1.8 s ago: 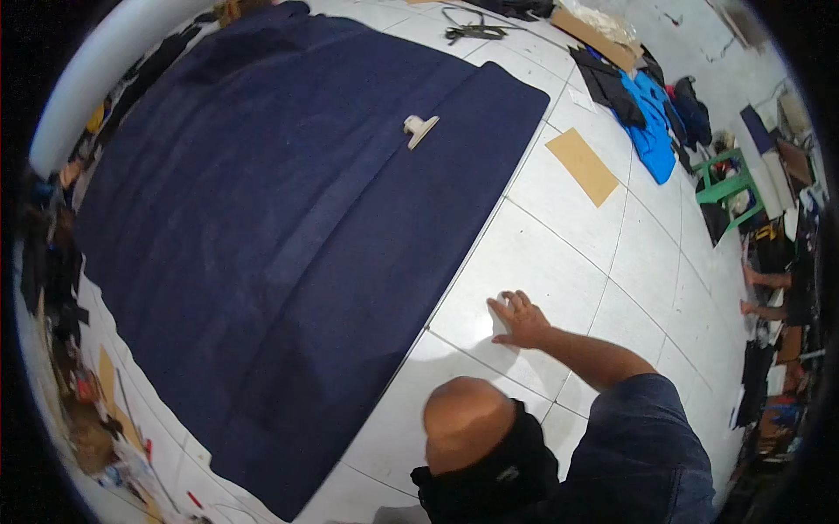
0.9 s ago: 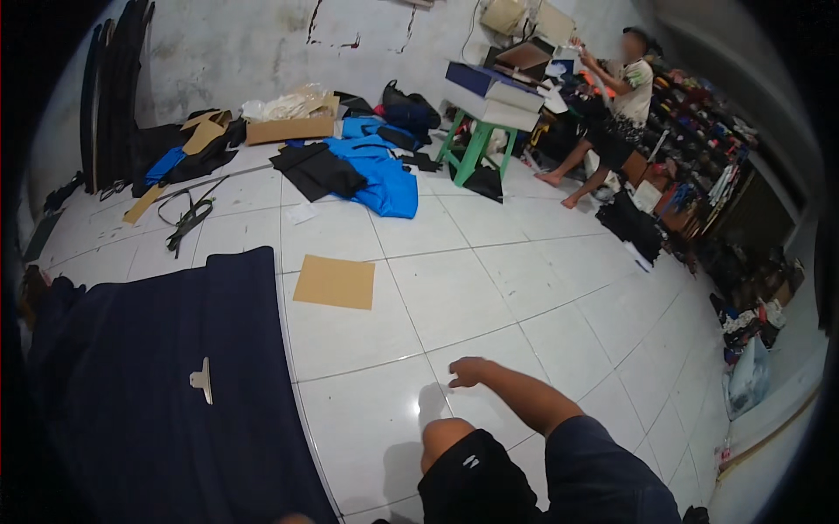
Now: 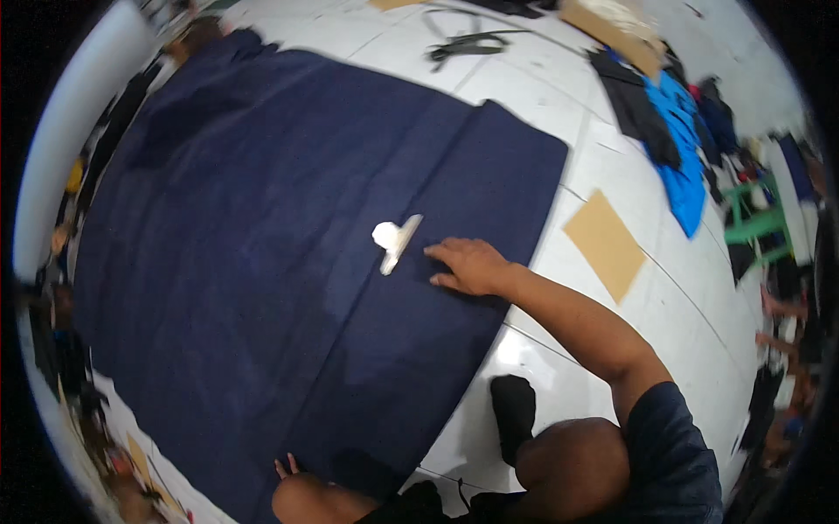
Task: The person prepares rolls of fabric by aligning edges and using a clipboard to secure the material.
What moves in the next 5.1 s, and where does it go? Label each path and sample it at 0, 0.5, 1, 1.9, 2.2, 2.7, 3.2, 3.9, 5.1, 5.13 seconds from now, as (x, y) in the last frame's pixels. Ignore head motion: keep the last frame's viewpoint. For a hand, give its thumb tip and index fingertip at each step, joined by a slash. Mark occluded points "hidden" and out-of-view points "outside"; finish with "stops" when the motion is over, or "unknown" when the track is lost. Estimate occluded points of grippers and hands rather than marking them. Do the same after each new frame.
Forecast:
navy blue fabric sheet: (308, 255) (308, 255) (308, 255) (334, 335) (307, 344) (318, 373) (263, 336) (231, 365) (262, 433) (263, 432)
large metal clip: (396, 241) (416, 234) (421, 263) (511, 291) (501, 294) (570, 280) (355, 238) stops
left hand: (332, 481)/(287, 453) (336, 488)/(292, 455) (330, 490)/(282, 460) outside outside outside (305, 485)/(287, 487) (299, 508)/(307, 510) outside outside
right hand: (433, 277)/(432, 250) (374, 215)/(389, 207) (418, 236)/(438, 222) (531, 291)/(526, 301) (524, 270)/(518, 280) (573, 222)/(558, 222) (430, 258)/(430, 229) (455, 232)/(470, 237) (346, 277)/(343, 259) (345, 279)/(344, 263)

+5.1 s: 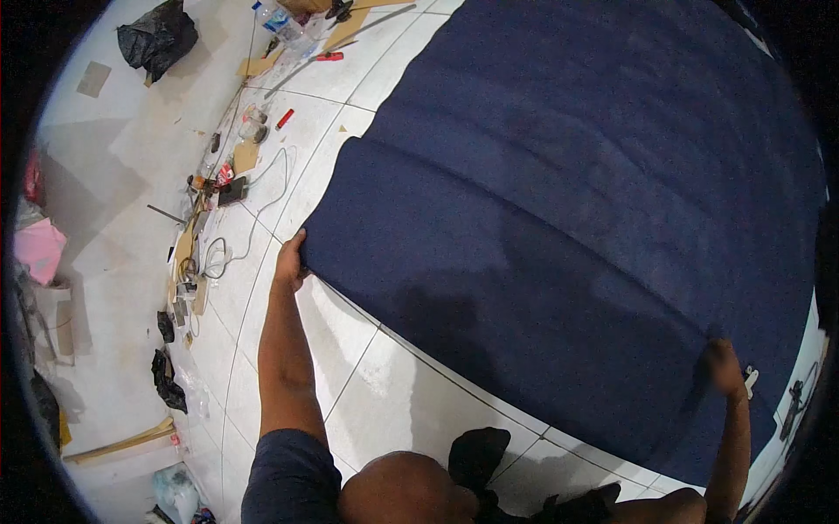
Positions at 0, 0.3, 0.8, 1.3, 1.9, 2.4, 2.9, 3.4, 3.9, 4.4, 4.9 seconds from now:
navy blue fabric sheet: (577, 229) (567, 236) (670, 280) (754, 329) (754, 329) (754, 329) (638, 261) (650, 276) (658, 266) (669, 219) (691, 222)
large metal clip: (750, 381) (750, 381) (750, 381) (750, 381) (730, 390) (752, 419) (638, 493) (662, 476) (656, 493) (741, 401) (741, 401)
left hand: (307, 225)/(312, 232) (306, 243)/(308, 255) (328, 244)/(314, 244) (397, 283)/(355, 278) (375, 258)/(382, 267) (367, 256)/(381, 262) (322, 260)/(338, 264) (371, 272)/(378, 272) (332, 288)/(339, 279) (415, 156)/(389, 159) (464, 229)/(443, 206)
right hand: (710, 350)/(714, 341) (707, 359)/(710, 349) (681, 396)/(706, 371) (689, 444)/(704, 441) (733, 352)/(736, 352) (758, 407)/(749, 409) (640, 503)/(628, 495) (656, 490)/(646, 485) (687, 495)/(684, 491) (757, 402)/(750, 411) (719, 408)/(727, 416)

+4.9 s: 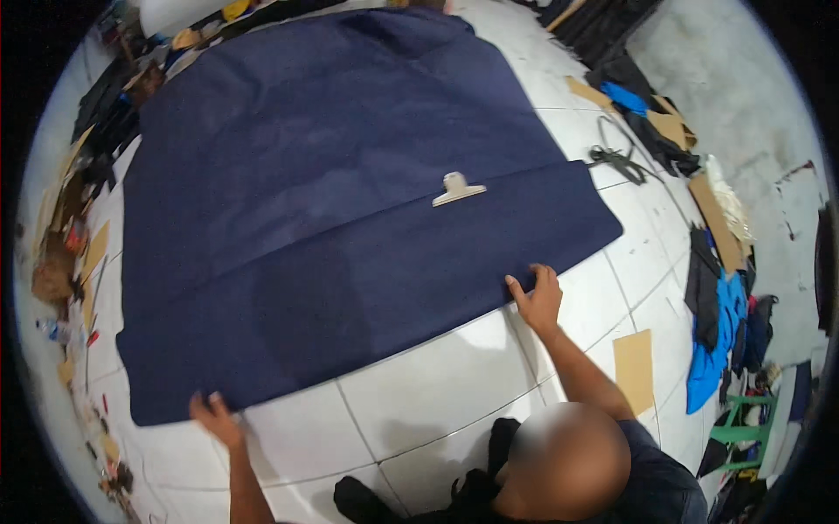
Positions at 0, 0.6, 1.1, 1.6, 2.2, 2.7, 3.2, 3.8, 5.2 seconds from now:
navy blue fabric sheet: (347, 210) (322, 235) (312, 286) (336, 313) (391, 249) (391, 249) (391, 249) (391, 249) (359, 280)
large metal clip: (458, 190) (458, 190) (458, 190) (458, 190) (458, 190) (458, 190) (546, 254) (592, 352) (585, 375)
left hand: (212, 391)/(196, 388) (240, 453)/(245, 449) (165, 470)/(175, 469) (183, 475)/(192, 476) (227, 441)/(206, 438) (281, 443)/(246, 433) (284, 443)/(245, 426) (260, 438)/(239, 429) (221, 488)/(221, 479)
right hand: (510, 274)/(535, 263) (572, 296)/(569, 302) (471, 261)/(463, 235) (484, 270)/(486, 263) (473, 355)/(477, 317) (609, 284)/(622, 286) (488, 232)/(499, 230) (568, 340)/(570, 341) (610, 333)/(601, 334)

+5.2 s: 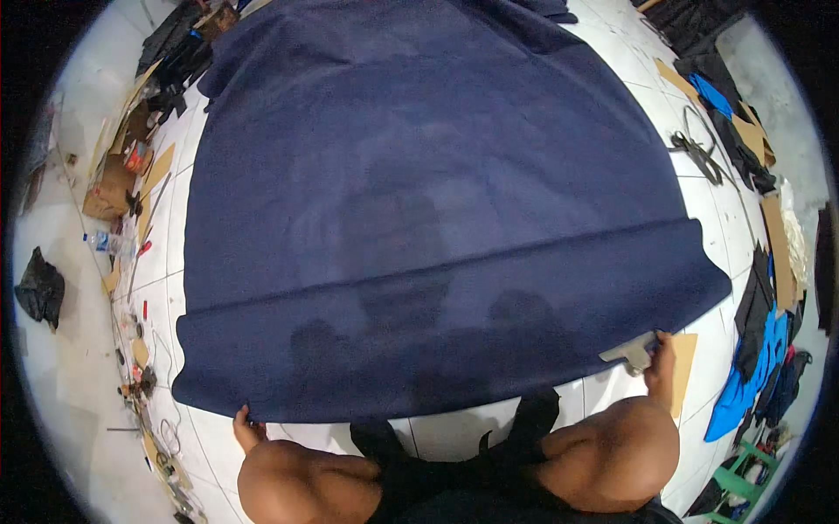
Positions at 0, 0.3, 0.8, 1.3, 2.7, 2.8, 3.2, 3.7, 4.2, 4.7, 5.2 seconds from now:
navy blue fabric sheet: (426, 216) (413, 194) (436, 149) (412, 137) (394, 214) (410, 209) (457, 176) (457, 176) (457, 176) (457, 176) (454, 208)
large metal clip: (631, 352) (683, 257) (558, 165) (558, 165) (558, 165) (558, 165) (558, 165) (558, 165) (595, 207) (652, 243) (620, 357)
left hand: (242, 401)/(245, 392) (167, 341)/(176, 338) (304, 305)/(281, 289) (241, 315)/(250, 310) (219, 379)/(228, 389) (227, 370)/(228, 381) (280, 358)/(257, 346) (319, 360)/(293, 345) (318, 360)/(282, 346) (324, 363)/(290, 342) (250, 382)/(259, 389)
right hand: (660, 324)/(651, 323) (699, 227)/(687, 237) (553, 254)/(572, 231) (601, 245)/(594, 260) (554, 209)/(551, 203) (558, 217)/(553, 203) (506, 330)/(516, 291) (661, 271)/(677, 269) (566, 178)/(574, 181) (632, 243)/(634, 253) (628, 364)/(613, 368)

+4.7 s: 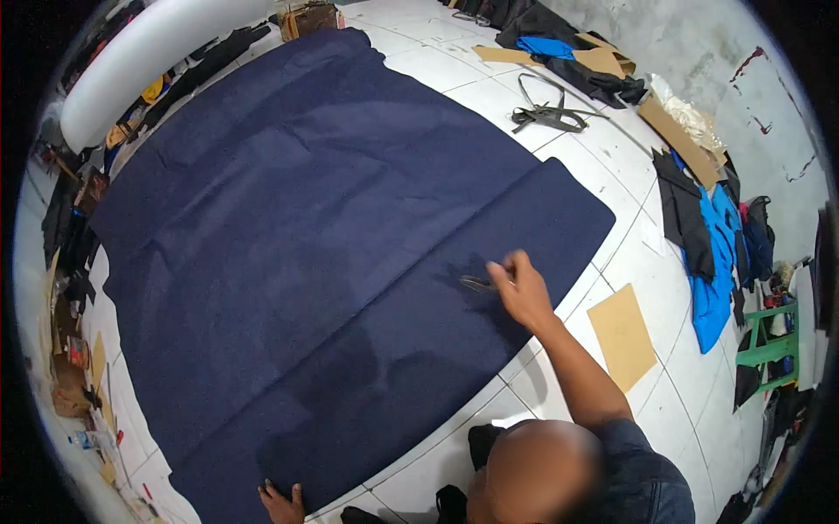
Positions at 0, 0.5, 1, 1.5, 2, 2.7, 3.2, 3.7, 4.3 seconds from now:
navy blue fabric sheet: (334, 255) (338, 305) (342, 307) (295, 319) (270, 278) (246, 281) (272, 297) (268, 338) (287, 360)
large metal clip: (481, 283) (538, 373) (514, 349) (532, 368) (308, 294) stops
left hand: (297, 486)/(263, 479) (257, 521)/outside (263, 518)/(273, 520) outside (224, 454)/(216, 453) (216, 468)/(231, 470) (253, 508)/(262, 505) (215, 523)/outside outside
right hand: (496, 261)/(509, 264) (567, 357)/(556, 367) (545, 335)/(540, 350) (574, 296)/(565, 297) (462, 235)/(480, 230) (482, 265)/(485, 279) (538, 287)/(553, 279) (403, 263)/(400, 246) (420, 274)/(411, 261)

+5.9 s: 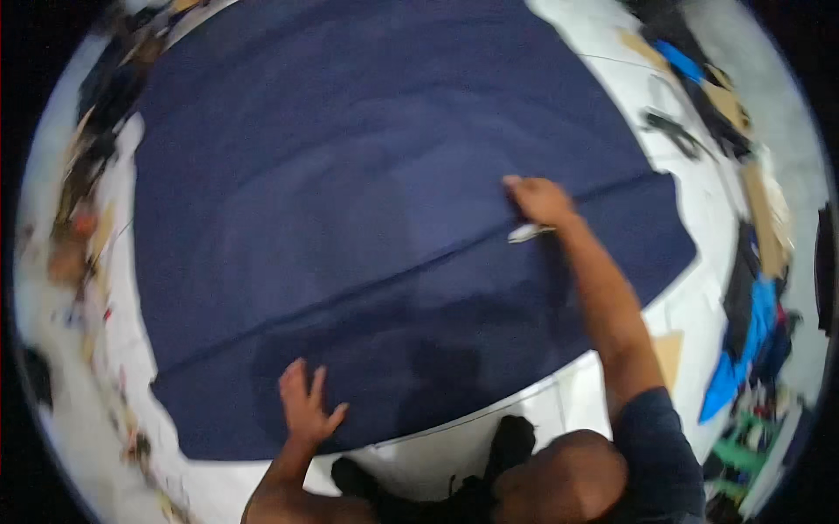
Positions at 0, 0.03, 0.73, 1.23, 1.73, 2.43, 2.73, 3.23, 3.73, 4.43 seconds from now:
navy blue fabric sheet: (393, 223) (393, 223) (393, 223) (404, 244) (395, 231) (358, 208) (361, 174) (380, 161) (355, 186) (335, 226)
large metal clip: (531, 229) (527, 227) (573, 411) (596, 387) (594, 365) (644, 276) (492, 207) stops
left hand: (342, 403)/(320, 367) (354, 397)/(332, 361) (246, 430)/(236, 433) (246, 439)/(255, 438) (247, 437)/(252, 431) (142, 393)/(146, 389) (257, 358)/(235, 343) (203, 368)/(204, 374) (250, 411)/(257, 406) (186, 431)/(196, 433)
right hand: (514, 180)/(525, 180) (535, 176)/(543, 174) (608, 376)/(596, 383) (611, 366)/(600, 375) (624, 315)/(612, 324) (675, 227)/(663, 230) (522, 269)/(536, 239) (572, 258)/(578, 267) (616, 280)/(607, 281) (472, 237)/(471, 219)

